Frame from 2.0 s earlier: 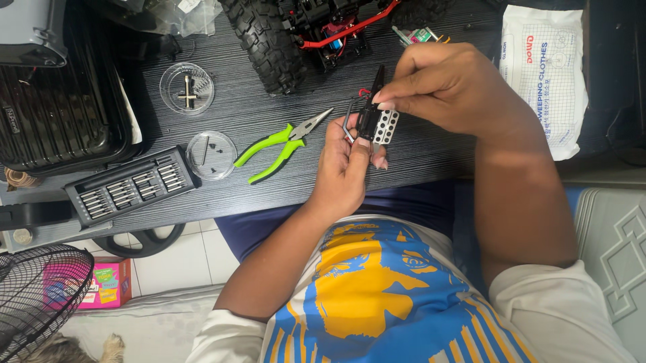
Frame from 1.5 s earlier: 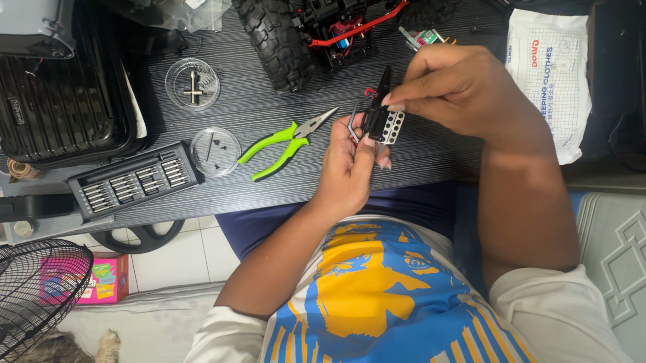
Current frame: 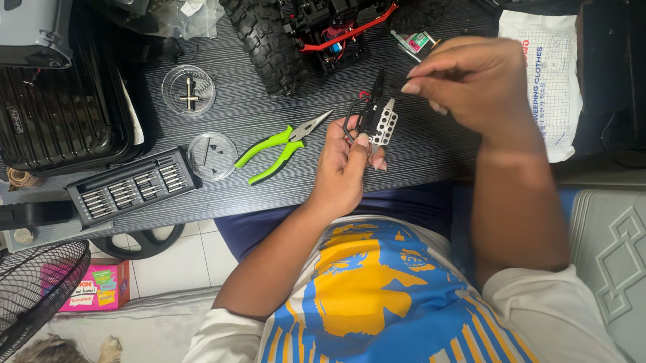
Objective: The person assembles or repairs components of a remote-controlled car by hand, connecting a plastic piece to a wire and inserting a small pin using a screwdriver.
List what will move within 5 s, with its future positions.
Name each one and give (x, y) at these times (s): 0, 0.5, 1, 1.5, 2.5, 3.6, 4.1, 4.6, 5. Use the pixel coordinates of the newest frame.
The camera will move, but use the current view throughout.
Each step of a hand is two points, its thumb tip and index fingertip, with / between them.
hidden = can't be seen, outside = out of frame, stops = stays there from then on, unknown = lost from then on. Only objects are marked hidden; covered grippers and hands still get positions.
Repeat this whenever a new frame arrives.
black RC bumper with perforated silver plate: (373, 121) (374, 119) (374, 120) (375, 120) (375, 122) (358, 113) (355, 117) (319, 117) (336, 142)
left hand: (365, 138)/(366, 122) (365, 139)/(367, 122) (365, 140)/(368, 122) (366, 139)/(368, 121) (367, 140)/(368, 121) (353, 130)/(352, 116) (349, 134)/(349, 123) (307, 134)/(310, 123) (324, 158)/(329, 145)
right hand: (409, 86)/(415, 79) (409, 89)/(415, 93) (424, 91)/(416, 87) (391, 100)/(391, 91) (383, 104)/(387, 92) (405, 111)/(402, 101) (421, 100)/(422, 93) (391, 101)/(395, 96) (370, 83)/(374, 82)

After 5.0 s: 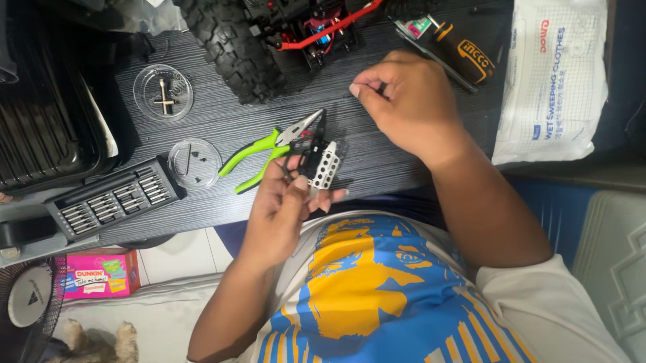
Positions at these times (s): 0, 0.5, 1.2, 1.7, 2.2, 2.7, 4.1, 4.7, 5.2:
black RC bumper with perforated silver plate: (315, 161) (325, 156) (331, 162) stops
left hand: (301, 181)/(307, 164) (310, 175)/(315, 159) (316, 178)/(321, 158) stops
right hand: (355, 90)/(359, 88) (345, 101)/(351, 100) (359, 137)/(359, 134) (351, 140)/(351, 142) (348, 141)/(348, 142) (347, 144)/(346, 141) (344, 148)/(340, 141) (336, 152)/(337, 147) (335, 154)/(337, 146)

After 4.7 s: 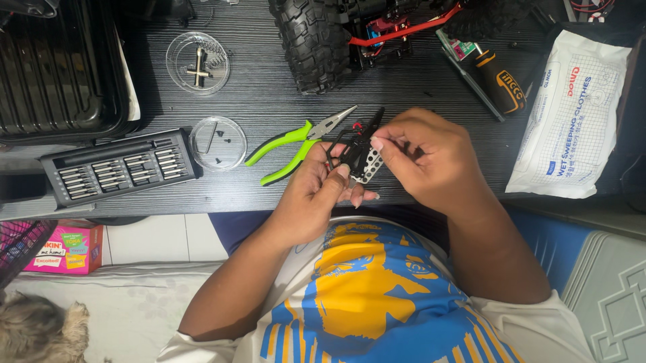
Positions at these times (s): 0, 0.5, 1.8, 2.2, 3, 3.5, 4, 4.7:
small black pin screw: (371, 139) (370, 139) (367, 139) (366, 139) (383, 138) (393, 137) (366, 138) (363, 139)
right hand: (377, 144)/(379, 139) (375, 145)/(379, 138) (373, 142)/(377, 133) (373, 141)/(374, 133) (428, 117)/(440, 106) (403, 142)/(405, 129) (378, 148)/(372, 133) (374, 143)/(370, 133)

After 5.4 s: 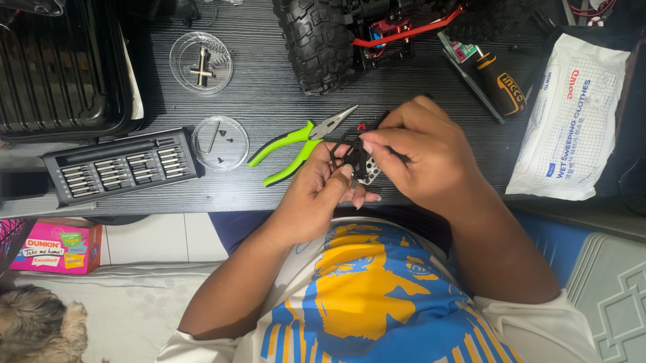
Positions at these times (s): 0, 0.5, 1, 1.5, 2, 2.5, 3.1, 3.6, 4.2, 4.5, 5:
right hand: (367, 147)/(371, 137) (364, 149)/(365, 139) (370, 147)/(364, 134) (365, 153)/(354, 135) (363, 153)/(357, 135) (371, 157)/(349, 126) (361, 167)/(342, 150) (371, 145)/(365, 132) (371, 149)/(367, 135) (371, 154)/(368, 138) (384, 148)/(369, 138)

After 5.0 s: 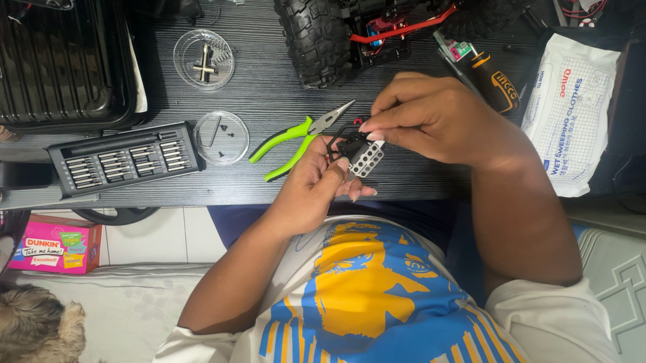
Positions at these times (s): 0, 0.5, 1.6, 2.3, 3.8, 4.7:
left hand: (343, 162)/(353, 148) (344, 161)/(351, 147) (344, 163)/(352, 146) (340, 156)/(347, 137) (336, 173)/(346, 160) (337, 165)/(347, 147)
right hand: (382, 140)/(368, 129) (383, 140)/(368, 127) (375, 151)/(379, 125) (385, 182)/(394, 153) (389, 155)/(423, 139) (456, 111)/(465, 104)

